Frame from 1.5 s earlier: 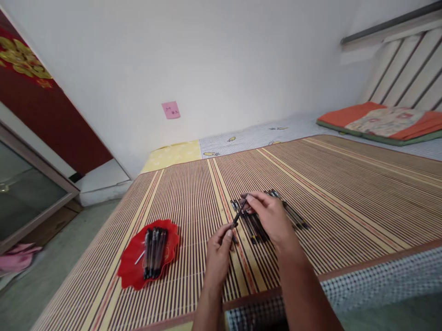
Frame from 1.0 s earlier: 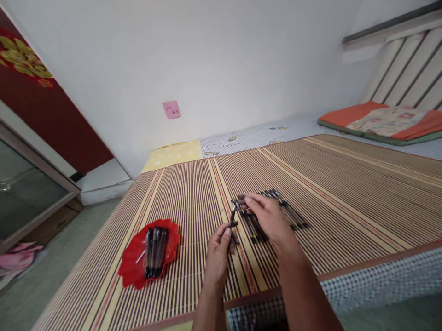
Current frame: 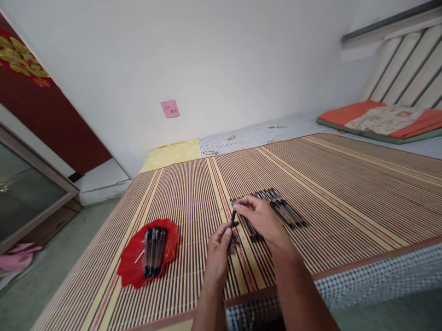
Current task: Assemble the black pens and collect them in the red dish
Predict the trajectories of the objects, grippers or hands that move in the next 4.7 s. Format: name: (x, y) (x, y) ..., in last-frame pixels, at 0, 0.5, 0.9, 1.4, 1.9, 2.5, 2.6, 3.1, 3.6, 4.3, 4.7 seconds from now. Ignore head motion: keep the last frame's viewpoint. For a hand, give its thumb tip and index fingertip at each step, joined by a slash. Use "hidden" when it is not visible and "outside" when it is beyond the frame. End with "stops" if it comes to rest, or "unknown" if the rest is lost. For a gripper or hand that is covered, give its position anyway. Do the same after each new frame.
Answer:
black pen barrel: (231, 224) (231, 224) (233, 223) (233, 222) (233, 223) (234, 222) (234, 222) (234, 222) (235, 222) (234, 223) (220, 226)
black pen refill with silver tip: (234, 212) (234, 211) (235, 211) (235, 210) (235, 211) (237, 210) (237, 210) (236, 210) (237, 210) (237, 211) (216, 209)
left hand: (231, 228)/(236, 223) (232, 228)/(235, 223) (235, 230)/(238, 224) (234, 230)/(237, 224) (235, 230)/(238, 225) (236, 230)/(238, 225) (236, 230)/(238, 225) (236, 229)/(238, 224) (236, 230)/(238, 225) (236, 230)/(239, 224) (223, 224)/(223, 222)
right hand: (233, 204)/(235, 206) (236, 204)/(231, 204) (236, 203)/(234, 204) (237, 200)/(237, 204) (236, 201)/(236, 205) (239, 200)/(236, 201) (238, 202)/(234, 202) (239, 200)/(235, 201) (239, 200)/(235, 200) (236, 204)/(235, 206) (244, 206)/(236, 200)

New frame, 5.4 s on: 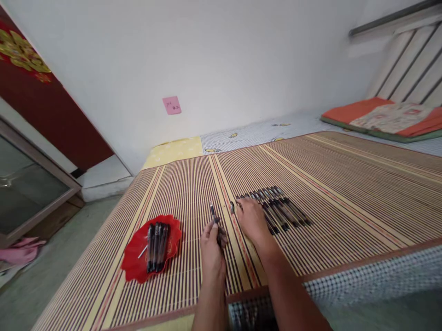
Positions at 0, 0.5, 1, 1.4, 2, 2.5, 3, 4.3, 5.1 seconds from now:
black pen barrel: (215, 224) (220, 222) (224, 220) (227, 219) (228, 219) (220, 218) (145, 242) (149, 251) (149, 251)
black pen refill with silver tip: (212, 209) (218, 209) (226, 208) (230, 207) hidden hidden hidden hidden hidden
clear and black pen cap: (233, 208) (223, 219) (239, 192) (233, 196) (230, 200) (220, 204) (147, 227) hidden hidden
left hand: (220, 222)/(218, 221) (222, 222)/(219, 222) (227, 223)/(225, 220) (229, 224)/(228, 219) (232, 226)/(229, 219) (223, 225)/(222, 224) (147, 241)/(149, 241) (167, 209)/(195, 186) (149, 216)/(176, 190)
right hand: (237, 207)/(234, 204) (231, 221)/(226, 218) (236, 195)/(239, 187) (232, 202)/(231, 194) (236, 199)/(225, 192) (239, 199)/(234, 191) (243, 198)/(239, 193) (289, 179)/(251, 177) (252, 220)/(250, 223)

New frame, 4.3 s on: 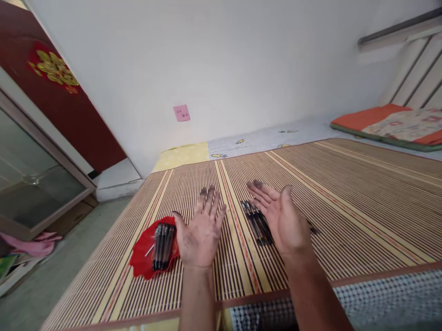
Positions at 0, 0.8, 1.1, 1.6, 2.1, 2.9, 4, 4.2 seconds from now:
black pen barrel: (254, 230) (254, 228) (247, 231) (241, 233) (246, 231) (240, 230) (217, 219) (213, 217)
left hand: (175, 209)/(201, 189) (158, 215)/(183, 192) (159, 214)/(186, 192) (162, 210)/(188, 193) (229, 223)/(230, 226) (237, 224)/(235, 231) (226, 216)/(222, 217) (224, 215)/(221, 214)
right hand: (291, 184)/(255, 182) (257, 225)/(254, 228) (253, 221)/(249, 222) (253, 225)/(252, 232) (248, 231)/(250, 231) (241, 230)/(243, 230) (241, 226)/(242, 228) (234, 220)/(234, 224)

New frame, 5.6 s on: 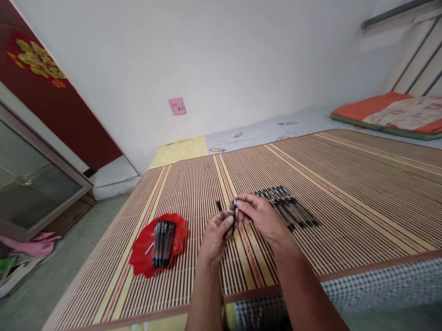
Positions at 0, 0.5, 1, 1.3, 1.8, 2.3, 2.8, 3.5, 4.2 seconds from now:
black pen barrel: (222, 214) (223, 214) (230, 220) (231, 220) (231, 221) (232, 221) stops
black pen refill with silver tip: (234, 217) (241, 216) (259, 191) (257, 192) (257, 193) (259, 193) (260, 193) (261, 193) (249, 201)
left hand: (235, 216)/(235, 215) (225, 208)/(236, 208) (235, 215)/(241, 212) (237, 216)/(242, 213) (238, 216)/(244, 214) (239, 218)/(246, 213) (240, 219)/(246, 213) (240, 219)/(246, 215) (241, 218)/(248, 218)
right hand: (235, 202)/(233, 203) (240, 199)/(243, 199) (279, 178)/(281, 182) (275, 178)/(275, 181) (273, 180)/(273, 181) (276, 179)/(276, 179) (276, 178)/(277, 179) (276, 179)/(276, 180) (255, 190)/(254, 190)

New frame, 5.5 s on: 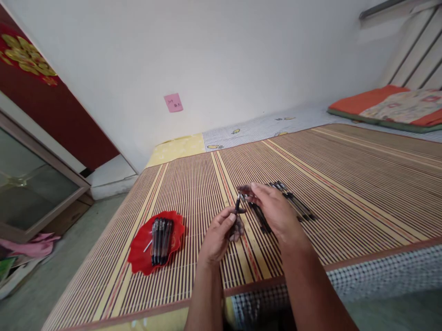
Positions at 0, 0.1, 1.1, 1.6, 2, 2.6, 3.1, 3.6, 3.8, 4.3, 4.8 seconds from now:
black pen barrel: (233, 217) (234, 217) (235, 218) (236, 218) (225, 212) (212, 213) (215, 212) (216, 213) (217, 212) (225, 212) (227, 213)
black pen refill with silver tip: (238, 202) (239, 202) (240, 203) (240, 204) (226, 196) (212, 197) (216, 198) (218, 199) (221, 199) (230, 201) hidden
clear and black pen cap: hidden hidden hidden hidden (242, 196) (237, 200) (235, 217) (234, 220) (235, 202) (238, 188) (233, 196)
left hand: (236, 215)/(242, 212) (237, 214)/(242, 212) (238, 215)/(243, 213) (239, 216)/(244, 212) (229, 208)/(229, 205) (217, 207)/(215, 205) (220, 207)/(218, 207) (220, 207)/(219, 206) (222, 208)/(221, 206) (230, 212)/(229, 209) (231, 215)/(226, 204)
right hand: (250, 183)/(242, 187) (243, 188)/(236, 188) (242, 192)/(237, 192) (239, 196)/(237, 198) (249, 189)/(242, 189) (241, 200)/(238, 199) (236, 211)/(236, 207) (238, 223)/(235, 219) (232, 206)/(232, 204) (238, 187)/(239, 183) (232, 196)/(233, 195)

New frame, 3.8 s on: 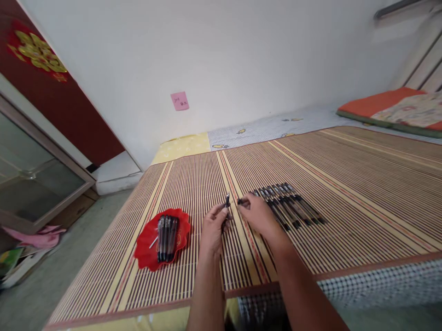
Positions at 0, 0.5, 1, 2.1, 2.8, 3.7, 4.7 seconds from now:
black pen barrel: (225, 211) (233, 211) (236, 213) (159, 236) hidden (164, 236) (164, 236)
black pen refill with silver tip: (228, 199) (237, 200) hidden hidden hidden hidden hidden
clear and black pen cap: (242, 201) (246, 187) (240, 196) (164, 221) hidden hidden hidden
black pen barrel: hidden hidden hidden hidden (264, 219) (251, 217) (221, 212)
left hand: (230, 208)/(228, 205) (238, 212)/(236, 208) (239, 215)/(233, 203) (167, 230)/(167, 233) (183, 208)/(183, 208) (243, 209)/(240, 214) (228, 205)/(224, 207)
right hand: (239, 206)/(238, 204) (247, 187)/(247, 183) (240, 196)/(241, 194) (234, 207)/(234, 208) (271, 183)/(267, 183) (258, 223)/(257, 222) (263, 215)/(260, 219)

